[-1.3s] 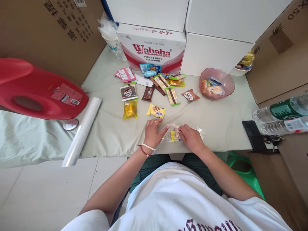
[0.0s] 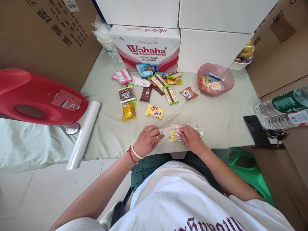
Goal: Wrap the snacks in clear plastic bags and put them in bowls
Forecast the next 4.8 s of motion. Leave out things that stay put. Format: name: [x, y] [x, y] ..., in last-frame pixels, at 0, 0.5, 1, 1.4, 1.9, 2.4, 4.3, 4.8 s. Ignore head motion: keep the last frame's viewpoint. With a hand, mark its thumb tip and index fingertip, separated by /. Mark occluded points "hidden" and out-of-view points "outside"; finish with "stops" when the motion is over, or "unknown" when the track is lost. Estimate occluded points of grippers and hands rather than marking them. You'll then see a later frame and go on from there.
yellow and purple snack in clear plastic: [175, 134] [176, 135] [187, 132] [189, 134] [187, 134] [175, 133] [179, 126] [211, 108]
left hand: [161, 137]/[166, 137] [155, 136]/[164, 127] [181, 139]/[189, 130] [181, 139]/[191, 132] [181, 140]/[190, 133] [179, 141]/[184, 138] [178, 123]/[179, 119] [161, 133]/[160, 127]
right hand: [181, 132]/[178, 132] [186, 143]/[177, 136] [211, 128]/[207, 126] [201, 128]/[200, 129] [199, 131]/[200, 129] [181, 130]/[179, 132] [197, 132]/[193, 124] [215, 104]/[213, 102]

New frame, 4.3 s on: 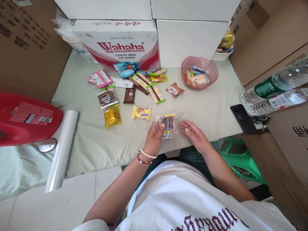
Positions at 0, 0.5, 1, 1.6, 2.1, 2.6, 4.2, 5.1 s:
yellow and purple snack in clear plastic: [167, 126] [197, 103] [190, 72] [194, 71] stops
white paper cup: [74, 42] [74, 42] [74, 42] [74, 42] [74, 42] [74, 42] [71, 68] [157, 119]
crumpled bundle of clear plastic bags: [64, 26] [64, 26] [64, 26] [64, 26] [64, 26] [64, 26] [63, 53] [129, 98]
left hand: [164, 122]/[166, 118] [148, 135]/[147, 128] [130, 144]/[129, 141] [128, 145]/[130, 141] [97, 149]/[101, 147] [111, 96]/[112, 95] [68, 79]/[75, 80] [152, 139]/[159, 139]
right hand: [185, 129]/[182, 121] [199, 98]/[199, 96] [187, 63]/[187, 70] [182, 85]/[180, 81] [174, 107]/[173, 98] [187, 124]/[185, 117] [188, 127]/[185, 118] unknown

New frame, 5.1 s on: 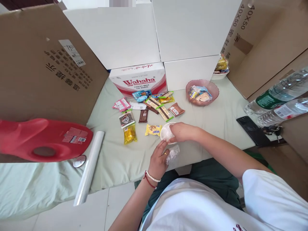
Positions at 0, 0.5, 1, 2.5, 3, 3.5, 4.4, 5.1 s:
white paper cup: [167, 135] [166, 133] [170, 134] [170, 134] [170, 134] [211, 113] hidden hidden
crumpled bundle of clear plastic bags: [144, 118] [166, 132] [178, 89] hidden [178, 88] stops
left hand: [164, 154]/[171, 153] [166, 153]/[172, 153] [163, 151]/[165, 151] [149, 157]/[151, 157] [145, 159]/[145, 157] [143, 155]/[143, 152] [144, 153]/[144, 151] [142, 155]/[143, 154]

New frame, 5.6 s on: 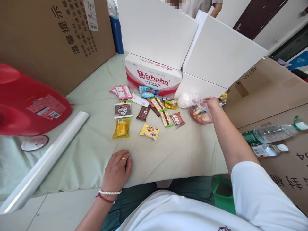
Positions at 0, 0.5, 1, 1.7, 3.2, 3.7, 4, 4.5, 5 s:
clear plastic bag: [205, 115] [209, 127] [185, 157] [177, 163] [182, 156] [185, 150] [182, 153] [179, 154] [178, 155]
left hand: [129, 158]/[133, 156] [142, 158]/[142, 154] [180, 146]/[173, 146] [172, 154]/[163, 146] [167, 159]/[179, 156] [164, 155]/[158, 158] [163, 158]/[164, 153] [161, 160]/[166, 154] [161, 159]/[166, 154]

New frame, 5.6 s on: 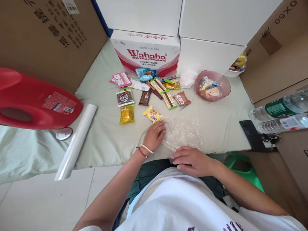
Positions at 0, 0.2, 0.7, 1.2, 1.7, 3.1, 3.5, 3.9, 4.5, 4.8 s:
clear plastic bag: [182, 135] [178, 137] [178, 138] [179, 135] [182, 136] [181, 137] [178, 140] [179, 140] [179, 132] [179, 133]
reddish-brown snack packet: [181, 99] [181, 99] [181, 99] [181, 99] [181, 99] [178, 134] stops
left hand: [163, 131]/[167, 130] [161, 133]/[166, 130] [157, 127]/[161, 126] [166, 136]/[165, 125] [166, 139]/[162, 126] [161, 137]/[160, 126] [150, 144]/[161, 138] [143, 146]/[159, 135] [158, 128]/[153, 121] [146, 136]/[145, 129]
right hand: [178, 162]/[172, 160] [183, 135]/[182, 131] [157, 182]/[149, 170] [175, 151]/[170, 144] [194, 110]/[195, 105] [182, 141]/[177, 130] [198, 163]/[191, 156] [201, 148]/[196, 147] [208, 121]/[205, 121] [183, 120]/[174, 116]

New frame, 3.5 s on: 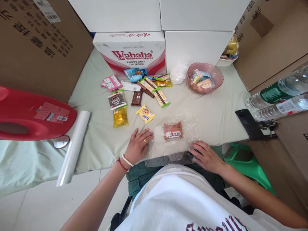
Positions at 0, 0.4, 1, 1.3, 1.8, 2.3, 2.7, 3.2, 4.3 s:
clear plastic bag: [173, 137] [174, 137] [173, 129] [173, 129] [174, 127] [173, 130] [175, 130] [182, 130] [170, 125]
reddish-brown snack packet: [173, 131] [173, 131] [173, 131] [173, 131] [174, 129] [171, 130] [172, 129] [174, 129] [170, 125]
left hand: [145, 144]/[156, 137] [139, 146]/[154, 134] [151, 127]/[146, 121] [137, 136]/[135, 129] [167, 135]/[172, 127] [147, 136]/[152, 132] [159, 130]/[157, 130] [176, 141]/[179, 130] [147, 146]/[150, 140]
right hand: [195, 158]/[187, 151] [195, 142]/[190, 142] [201, 114]/[199, 115] [176, 116]/[167, 113] [167, 109]/[168, 113] [168, 139]/[162, 134] [170, 141]/[163, 136] [193, 131]/[193, 127] [159, 137]/[162, 125]

